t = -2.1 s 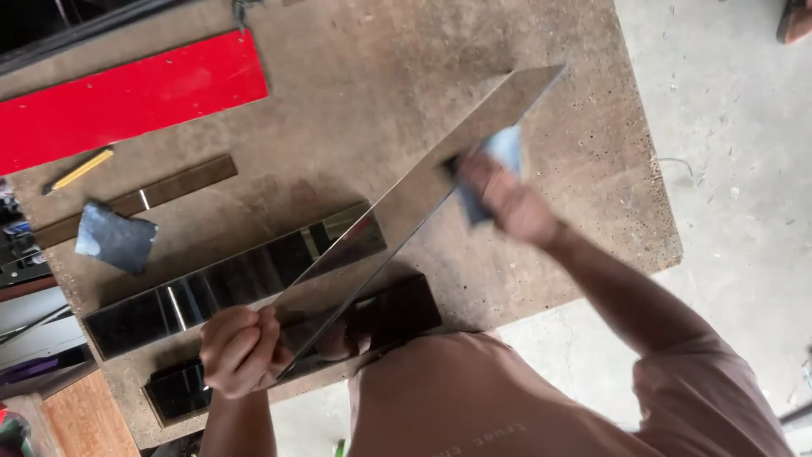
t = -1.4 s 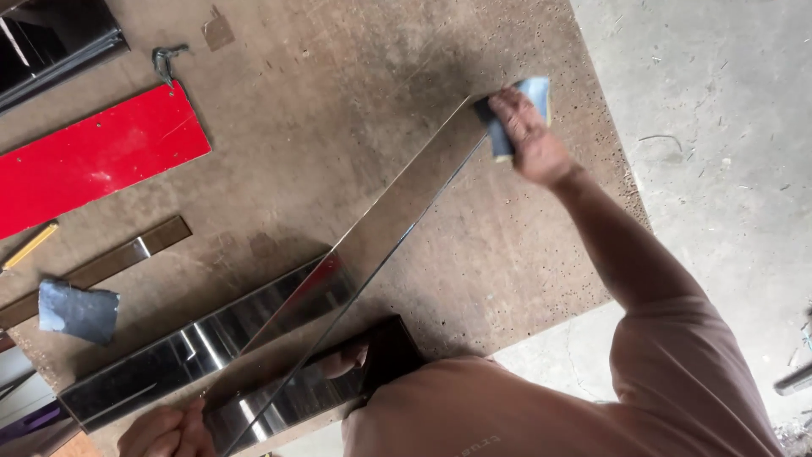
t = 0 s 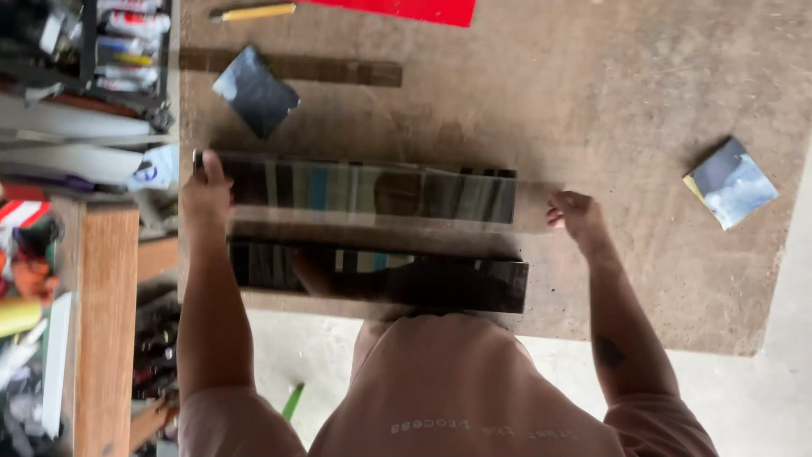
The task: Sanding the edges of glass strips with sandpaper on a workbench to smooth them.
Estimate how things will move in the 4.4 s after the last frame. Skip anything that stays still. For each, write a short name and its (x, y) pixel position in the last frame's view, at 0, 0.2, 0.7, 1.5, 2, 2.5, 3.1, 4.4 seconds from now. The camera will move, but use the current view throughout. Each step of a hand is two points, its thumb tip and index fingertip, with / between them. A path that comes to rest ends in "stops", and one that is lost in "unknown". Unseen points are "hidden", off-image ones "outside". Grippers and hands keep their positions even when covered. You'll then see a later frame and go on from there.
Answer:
long tinted glass strip: (383, 196) (366, 199) (366, 185) (366, 186) (362, 186) stops
long tinted glass strip: (374, 278) (374, 278) (374, 278) (374, 278) (374, 278) (374, 278) (374, 278) (426, 318)
left hand: (209, 151)/(231, 182) (204, 159)/(215, 190) (248, 183)/(248, 132) (190, 139)/(188, 139) (170, 139)/(204, 155) (238, 215)/(250, 158) (225, 208)/(197, 154) (276, 302)/(266, 301)
right hand: (553, 188)/(548, 203) (526, 185)/(525, 205) (469, 223)/(487, 154) (523, 187)/(547, 165) (504, 178)/(514, 197) (476, 235)/(480, 159) (499, 244)/(547, 180) (583, 305)/(558, 326)

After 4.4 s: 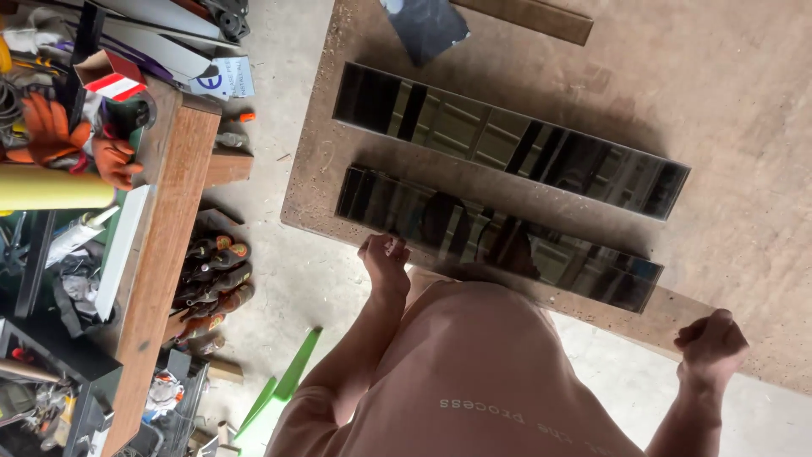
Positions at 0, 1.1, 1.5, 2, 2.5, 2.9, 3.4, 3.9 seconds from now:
long tinted glass strip: (548, 294) (597, 256) (683, 249) (732, 160) (704, 159) (764, 156) outside (790, 165)
folded blue-grey sandpaper with yellow backing: outside outside outside outside outside outside (750, 170) (668, 198)
left hand: (388, 242)/(375, 238) (365, 156)/(466, 167) (517, 182)/(548, 177) (568, 151)/(571, 158) (585, 141)/(575, 136) (632, 137)/(627, 125) (610, 199)/(624, 197) (592, 198)/(584, 216)
right hand: (721, 319)/(691, 333) outside/(780, 365) outside outside outside outside (709, 206)/(735, 131) (673, 213)/(672, 153)

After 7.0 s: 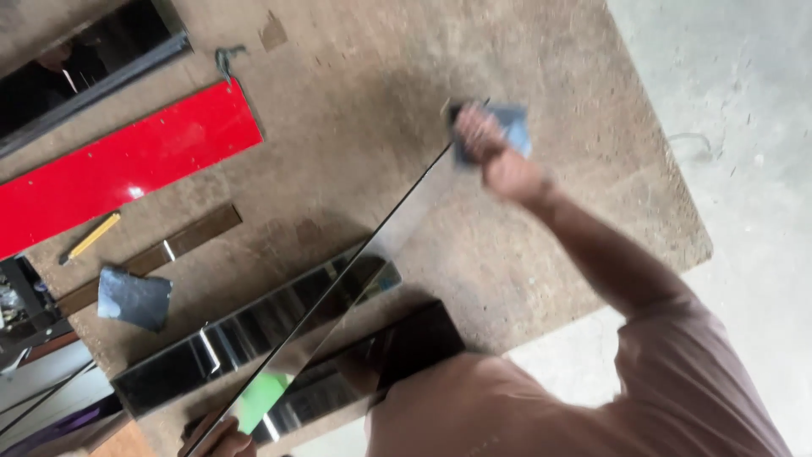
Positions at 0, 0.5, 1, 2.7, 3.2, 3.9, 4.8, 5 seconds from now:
long tinted glass strip: hidden hidden (387, 301) (362, 376) (334, 397) (286, 425) (267, 387) (320, 379)
folded blue-grey sandpaper with yellow backing: (490, 132) (539, 88) (533, 141) (390, 402) outside outside (252, 411) outside
right hand: (488, 154)/(462, 127) (552, 110)/(530, 82) (534, 149)/(510, 126) (394, 426)/(346, 393) outside outside (277, 422)/(202, 426) outside

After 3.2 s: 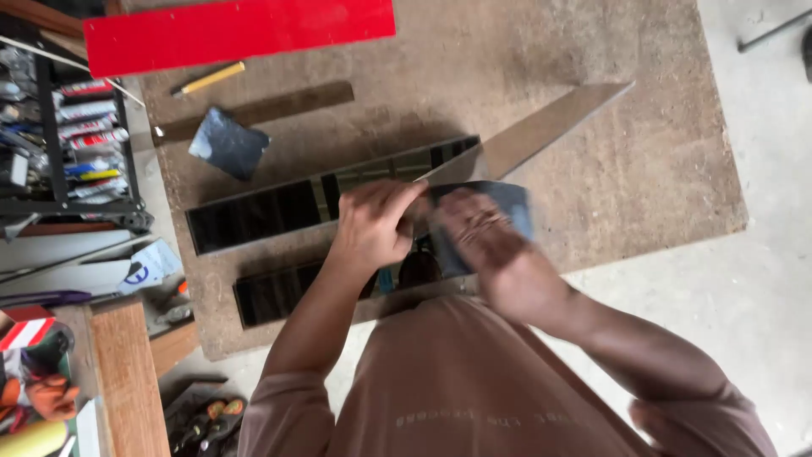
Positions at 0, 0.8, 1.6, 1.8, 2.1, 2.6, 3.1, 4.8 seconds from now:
long tinted glass strip: (501, 157) (476, 148) (438, 146) (537, 91) (442, 110) (499, 81) (513, 117) (452, 141)
folded blue-grey sandpaper with yellow backing: (482, 226) (451, 229) (491, 87) (429, 113) (506, 68) (430, 107) (463, 165) (665, 60)
left hand: (401, 211)/(430, 180) (394, 203)/(400, 128) (399, 163)/(404, 162) (409, 142)/(400, 152) (398, 141)/(397, 146) (399, 119)/(393, 141) (390, 160)/(393, 123) (337, 228)/(329, 213)
right hand: (481, 249)/(433, 209) (457, 240)/(414, 205) (464, 150)/(436, 103) (432, 144)/(378, 138) (482, 102)/(442, 70) (455, 124)/(395, 95) (476, 183)/(427, 137) (663, 87)/(652, 52)

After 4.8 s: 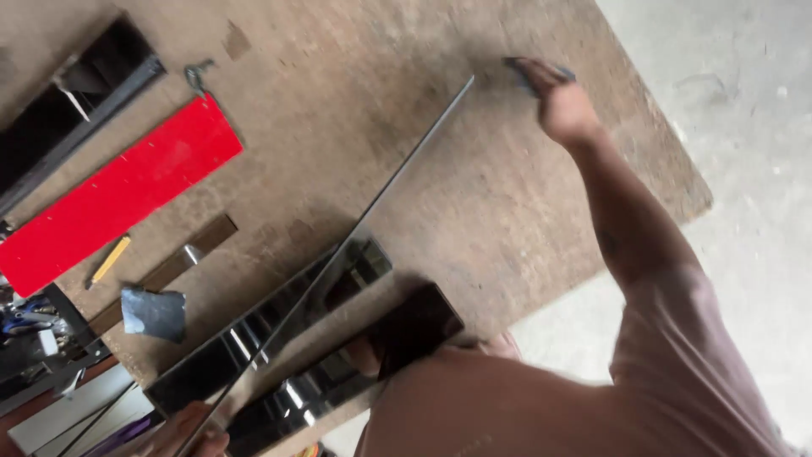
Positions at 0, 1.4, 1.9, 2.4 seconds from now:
long tinted glass strip: (336, 256) (255, 399) (309, 346) (278, 293)
folded blue-grey sandpaper with yellow backing: (538, 75) (351, 340) (382, 346) (230, 406)
left hand: (222, 441)/(213, 424) outside (272, 425)/(285, 412) (272, 392)/(266, 378)
right hand: (548, 105)/(519, 71) (353, 339)/(352, 332) (387, 340)/(375, 331) (287, 408)/(187, 424)

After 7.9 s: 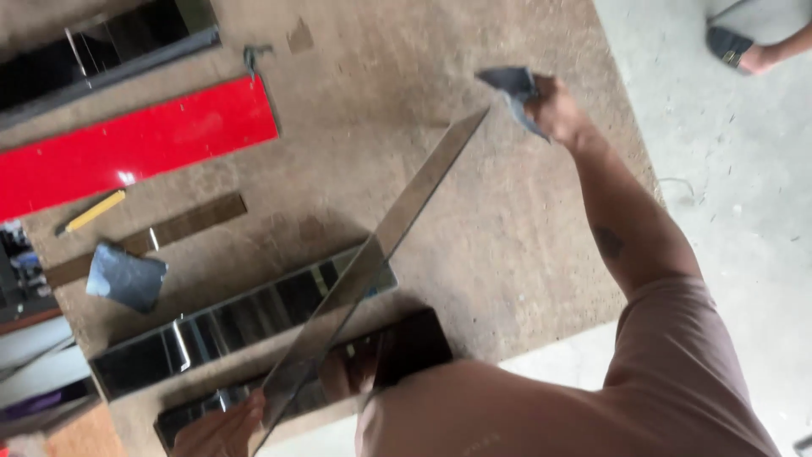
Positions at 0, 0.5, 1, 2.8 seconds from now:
long tinted glass strip: (365, 264) (362, 282) (353, 332) (320, 346)
folded blue-grey sandpaper with yellow backing: (516, 96) (485, 129) (429, 284) (297, 403)
left hand: (254, 433)/(261, 415) (255, 433)/(264, 424) outside/(271, 437) (251, 409)/(264, 416)
right hand: (523, 107)/(511, 98) (512, 132)/(483, 116) (436, 301)/(388, 282) (318, 422)/(261, 409)

